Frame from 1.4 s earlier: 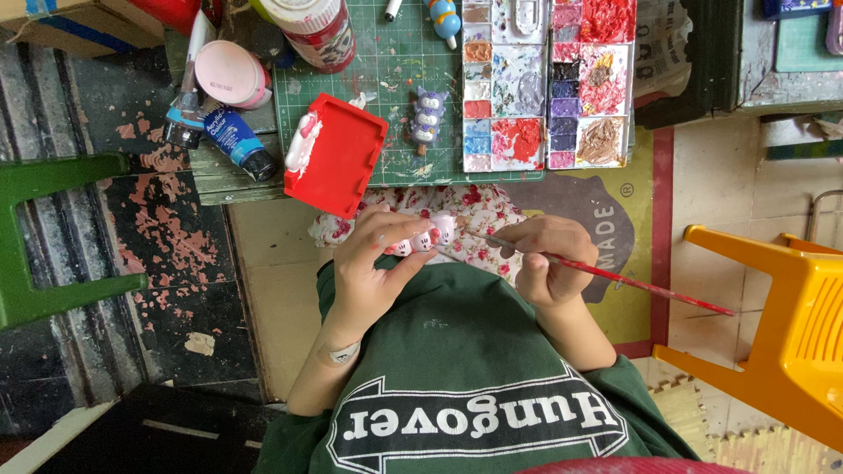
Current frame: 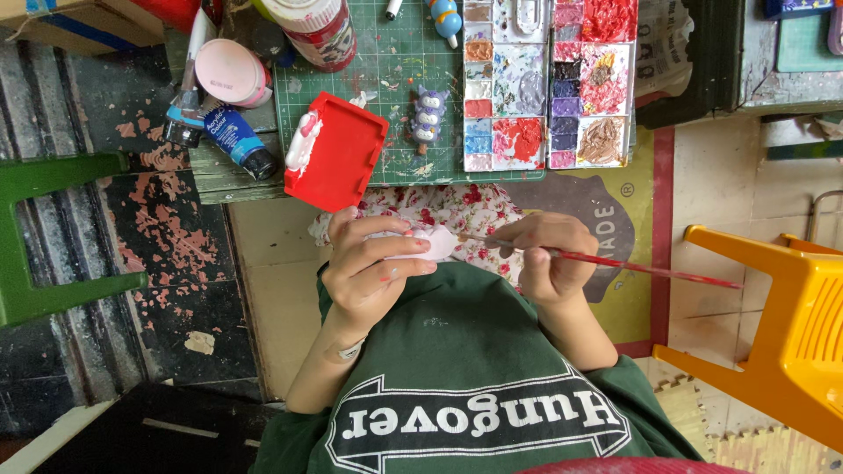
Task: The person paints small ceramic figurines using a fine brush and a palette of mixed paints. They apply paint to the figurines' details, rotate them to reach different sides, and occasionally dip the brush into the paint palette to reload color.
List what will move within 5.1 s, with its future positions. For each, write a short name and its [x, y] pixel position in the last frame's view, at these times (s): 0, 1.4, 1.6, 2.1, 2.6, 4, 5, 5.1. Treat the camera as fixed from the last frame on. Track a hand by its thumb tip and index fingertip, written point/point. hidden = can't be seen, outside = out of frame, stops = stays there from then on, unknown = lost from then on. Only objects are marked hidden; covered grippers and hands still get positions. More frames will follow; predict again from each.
long red paintbrush: [599, 261] [595, 279] [592, 273] [591, 275] [594, 281] [588, 270] [584, 275] [584, 275]
left hand: [423, 251]/[429, 267] [419, 247]/[423, 266] [415, 248]/[420, 267] [420, 250]/[421, 270] [424, 252]/[423, 270] [419, 244]/[427, 250] stops
right hand: [530, 246]/[529, 235] [526, 263]/[522, 247] [519, 257]/[517, 243] [519, 258]/[516, 244] [519, 264]/[513, 249] [527, 246]/[519, 237] [514, 252]/[511, 240] [513, 249]/[510, 240]

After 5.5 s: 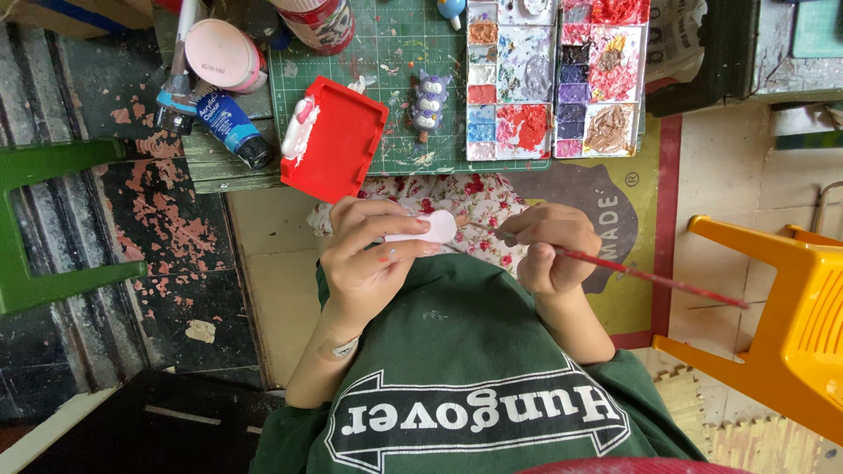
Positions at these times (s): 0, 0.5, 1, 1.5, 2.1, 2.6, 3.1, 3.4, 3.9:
long red paintbrush: [607, 263] [610, 259] [610, 258] [593, 276] [578, 286] [571, 288] [565, 296] [569, 286] [577, 274]
left hand: [422, 237]/[431, 244] [436, 243]/[423, 217] [435, 255]/[409, 212] [424, 260]/[404, 215] [413, 247]/[403, 218] [411, 244]/[399, 218] [411, 240]/[399, 217] [413, 242]/[403, 217] [415, 244]/[406, 215]
right hand: [537, 242]/[531, 231] [545, 235]/[537, 222] [550, 234]/[535, 226] [535, 251]/[525, 237] [511, 263]/[502, 249] [499, 259]/[489, 256] [500, 254]/[495, 251] [501, 255]/[494, 252] [508, 245]/[508, 235]

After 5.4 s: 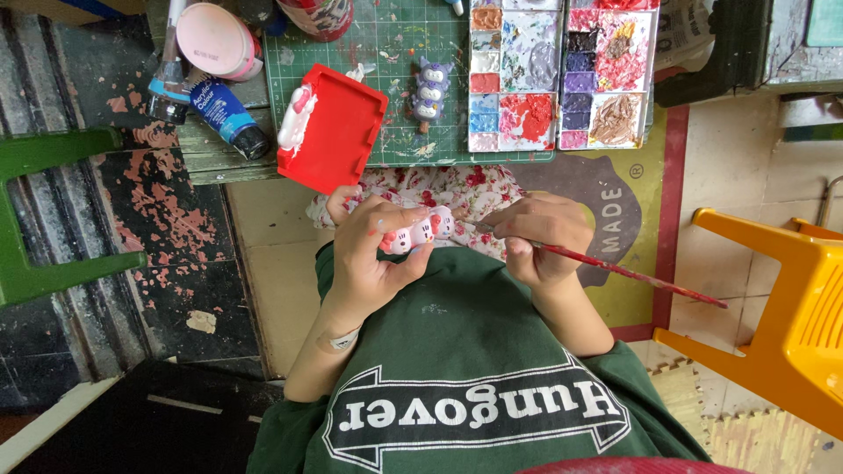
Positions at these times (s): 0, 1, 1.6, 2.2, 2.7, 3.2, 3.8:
pink and white cat figurine: [419, 232] [424, 229] [422, 228] [427, 227] [428, 227] [418, 233] [388, 208]
long red paintbrush: [594, 262] [615, 264] [605, 267] [615, 263] [629, 251] [623, 256] [607, 229]
left hand: [433, 242]/[419, 216] [433, 238]/[428, 224] [433, 235]/[428, 226] [436, 235]/[435, 228] [436, 236]/[437, 229] [427, 239]/[417, 217] [397, 224]/[373, 187]
right hand: [510, 229]/[510, 226] [541, 230]/[531, 221] [526, 236]/[521, 223] [538, 233]/[531, 223] [555, 221]/[544, 212] [540, 225]/[531, 227] [550, 211]/[542, 205]

